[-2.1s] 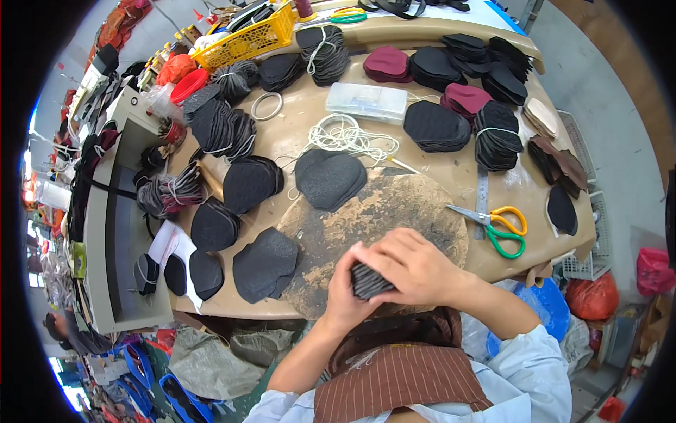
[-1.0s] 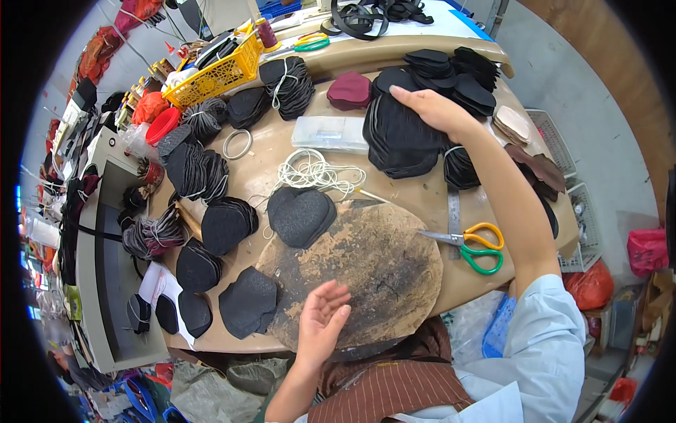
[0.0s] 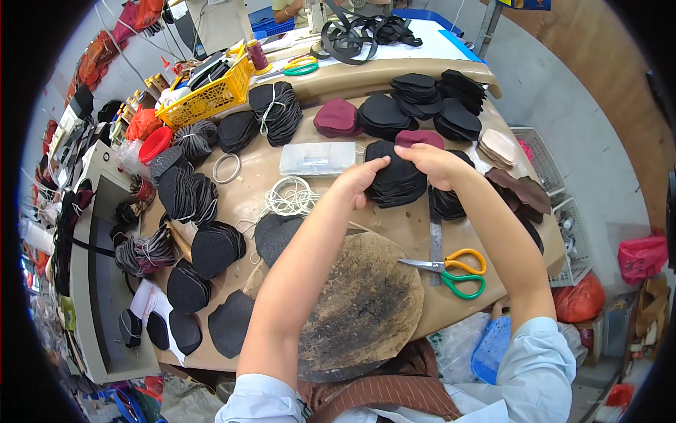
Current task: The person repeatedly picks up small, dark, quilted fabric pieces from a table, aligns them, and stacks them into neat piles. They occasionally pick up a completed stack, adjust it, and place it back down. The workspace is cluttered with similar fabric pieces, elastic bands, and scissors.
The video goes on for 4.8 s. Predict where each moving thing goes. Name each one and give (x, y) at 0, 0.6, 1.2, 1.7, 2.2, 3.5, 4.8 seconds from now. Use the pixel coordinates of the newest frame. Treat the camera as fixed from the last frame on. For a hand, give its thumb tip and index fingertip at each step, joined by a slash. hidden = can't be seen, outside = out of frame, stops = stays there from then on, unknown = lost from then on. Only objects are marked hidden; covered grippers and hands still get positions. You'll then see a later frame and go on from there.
thick stack of black quilted pieces: (396, 184) (360, 289) (357, 305) (354, 302) (284, 315) (274, 249) (383, 250)
white elastic band: hidden hidden hidden hidden (324, 181) (333, 274) (372, 235)
left hand: (387, 154)/(389, 166) (359, 329)/(321, 249) (363, 335)/(321, 262) (365, 328)/(331, 261) (277, 338)/(284, 293) (268, 255)/(282, 235) (361, 306)/(317, 261)
right hand: (395, 152)/(405, 155) (382, 318)/(391, 235) (373, 326)/(368, 259) (381, 321)/(349, 264) (340, 174)/(348, 175) (461, 321)/(414, 279) (401, 246)/(404, 203)

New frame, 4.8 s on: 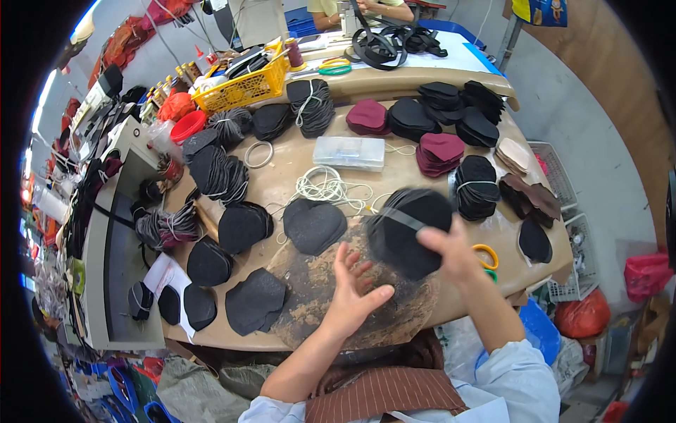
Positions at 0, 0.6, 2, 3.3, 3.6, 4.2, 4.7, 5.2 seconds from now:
thick stack of black quilted pieces: (410, 233) (487, 166) stops
white elastic band: (401, 218) (493, 153) (490, 150) (490, 150) (490, 150) hidden hidden hidden
loose stack of black quilted pieces: (272, 121) (272, 121) (263, 125) (365, 307) (371, 304) (437, 230) (432, 231) (427, 234)
yellow and green handled scissors: (484, 260) (484, 260) (505, 247) (498, 258) stops
dark grey backing piece: (255, 301) (255, 301) (255, 301) (255, 301) (255, 301) (255, 301) (260, 293) (353, 304)
left hand: (386, 284)/(345, 242) (336, 262)/(314, 227) (270, 127)/(263, 117) (355, 322)/(332, 282) (361, 311)/(338, 281) (349, 352)/(343, 331) (284, 299)/(279, 289) (382, 354)/(366, 326)
right hand: (427, 229)/(430, 195) (517, 159)/(519, 156) (472, 269)/(482, 246) (386, 333)/(390, 257) (385, 321)/(388, 261) (449, 230)/(449, 210) (451, 232)/(450, 205) (449, 231)/(448, 214)

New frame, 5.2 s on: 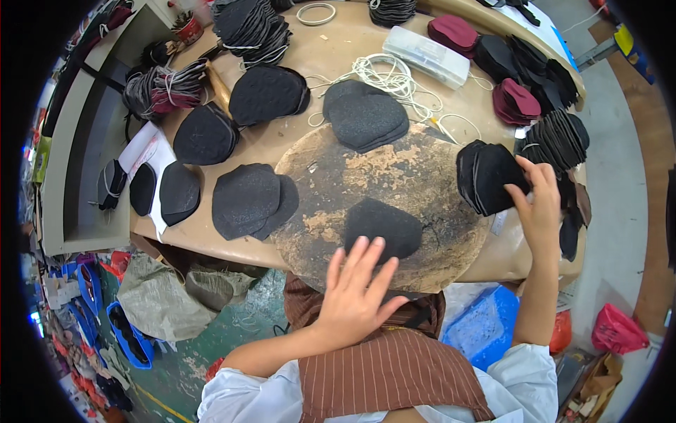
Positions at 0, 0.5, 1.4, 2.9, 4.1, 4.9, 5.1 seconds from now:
thick stack of black quilted pieces: (560, 137) (560, 137) (560, 137) (560, 137) (575, 183) (568, 198) (538, 213)
white elastic band: hidden hidden hidden hidden (590, 166) (589, 184) (556, 205)
dark grey backing piece: (383, 228) (388, 231) (386, 248) hidden hidden hidden hidden
black quilted fabric piece: (500, 178) (461, 221) (386, 243) (422, 257) (441, 259) stops
dark grey backing piece: (247, 200) (247, 200) (247, 200) (252, 194) (321, 206) (335, 209) (335, 209)
left hand: (400, 301)/(395, 262) (381, 306)/(372, 266) (370, 309)/(371, 279) (304, 246)/(300, 206) (329, 235)/(333, 227) (359, 245)/(353, 226) (481, 285)/(482, 234)
right hand: (517, 185)/(524, 166) (492, 223)/(503, 185) (418, 238)/(422, 230) (448, 260)/(459, 263) (581, 204)/(596, 191) (586, 226)/(592, 202) (559, 244)/(569, 214)

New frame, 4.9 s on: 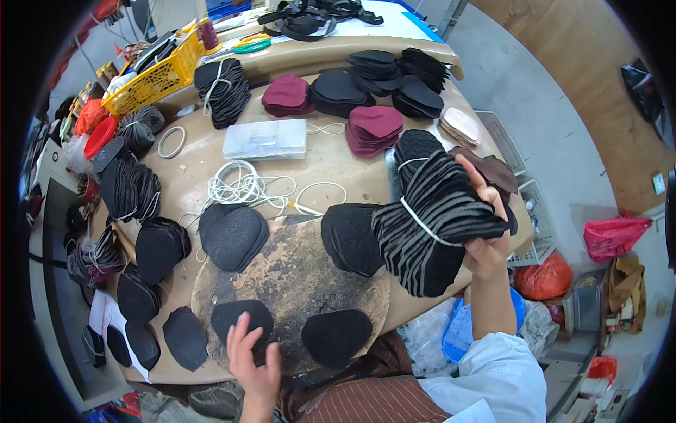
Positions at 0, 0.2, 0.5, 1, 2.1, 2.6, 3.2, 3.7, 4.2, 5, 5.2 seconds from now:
thick stack of black quilted pieces: (435, 224) (397, 265) (380, 282) (377, 290) (388, 269) (387, 271) (436, 129) (427, 131) stops
white elastic band: (423, 225) (382, 275) (372, 310) (368, 319) (374, 283) (372, 284) hidden hidden hidden hidden hidden
loose stack of black quilted pieces: (354, 238) (354, 238) (354, 238) (354, 238) (354, 238) (354, 238) (354, 238) (367, 231) (334, 240) stops
black quilted fabric piece: hidden hidden hidden hidden hidden hidden (365, 235) (365, 235) (279, 315) (260, 320) (260, 318)
left hand: (275, 344)/(261, 332) (359, 359)/(329, 325) (371, 345)/(348, 306) (366, 337)/(338, 322) (371, 329)/(325, 310) (369, 335)/(328, 319) (325, 364)/(307, 352) (295, 366)/(264, 344) (304, 373)/(272, 350) (291, 377)/(261, 358) (303, 370)/(263, 339)
right hand: (470, 242)/(476, 203) (435, 285)/(443, 241) (412, 305)/(417, 261) (403, 304)/(407, 264) (427, 284)/(418, 234) (426, 287)/(415, 236) (459, 118)/(458, 131) (388, 234)/(394, 199) (315, 291)/(309, 272) (273, 310)/(273, 297) (270, 311)/(271, 299)

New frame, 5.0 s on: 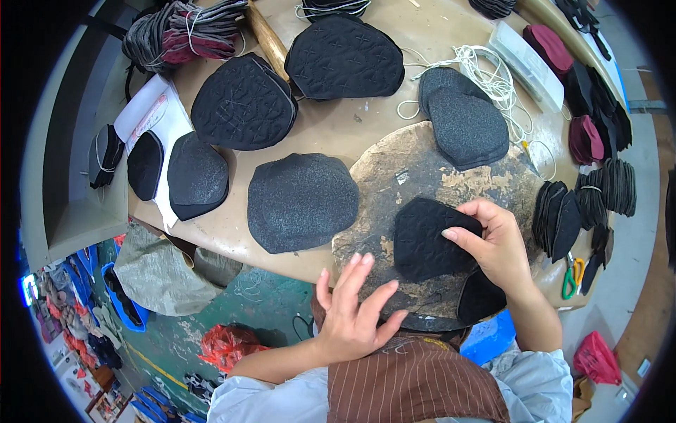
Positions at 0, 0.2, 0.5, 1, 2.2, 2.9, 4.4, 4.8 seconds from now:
black quilted fabric piece: (435, 239) (434, 236) (432, 238) (496, 277) (478, 301) stops
few dark grey backing pieces: (302, 202) (302, 202) (302, 202) (303, 193) (413, 235) (392, 235) (377, 237) (405, 229)
black quilted fabric piece: hidden hidden hidden (572, 222) (586, 245) (455, 255) (422, 235) (468, 231)
left hand: (402, 313)/(392, 281) (426, 314)/(423, 262) (428, 309)/(423, 254) (320, 258)/(333, 220) (391, 294)/(411, 271) (388, 309)/(394, 283) (427, 306)/(421, 247) (394, 310)/(391, 253)
right hand: (447, 232)/(452, 218) (445, 232)/(451, 218) (453, 235)/(461, 225) (516, 287)/(530, 281) (596, 240)/(597, 226) (462, 241)/(459, 224) (433, 226)/(443, 220) (500, 255)/(514, 243)

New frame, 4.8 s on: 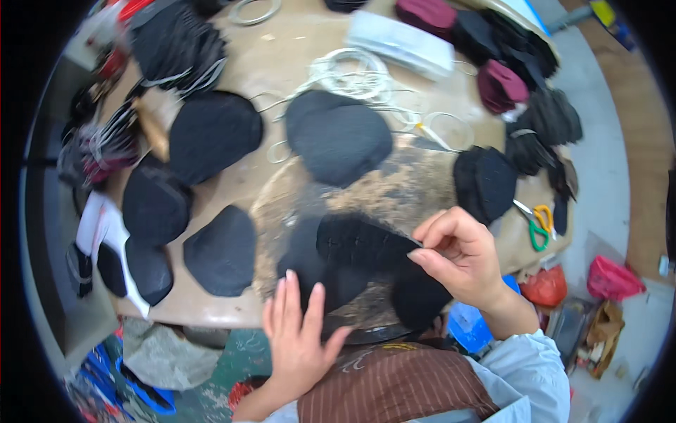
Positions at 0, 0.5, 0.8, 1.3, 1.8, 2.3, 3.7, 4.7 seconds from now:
few dark grey backing pieces: (312, 262) (337, 253) (337, 253) (337, 253) (337, 253) (337, 253) (335, 259) (303, 291)
black quilted fabric piece: (367, 245) (430, 288) stops
black quilted fabric piece: hidden (494, 185) (494, 185) (494, 185) (494, 185) (494, 186) (409, 255) (354, 242)
left hand: (345, 330)/(315, 283) (340, 311)/(307, 273) (336, 308)/(301, 274) (335, 310)/(308, 280) (331, 310)/(308, 284) (324, 310)/(302, 277) (344, 317)/(329, 287) (365, 318)/(338, 291)
right hand: (412, 255)/(424, 239) (482, 252)/(488, 239) (559, 172)/(558, 160) (545, 182)/(550, 149) (545, 185)/(551, 160) (511, 193)/(517, 163) (431, 235)/(424, 224) (381, 224)/(383, 216)

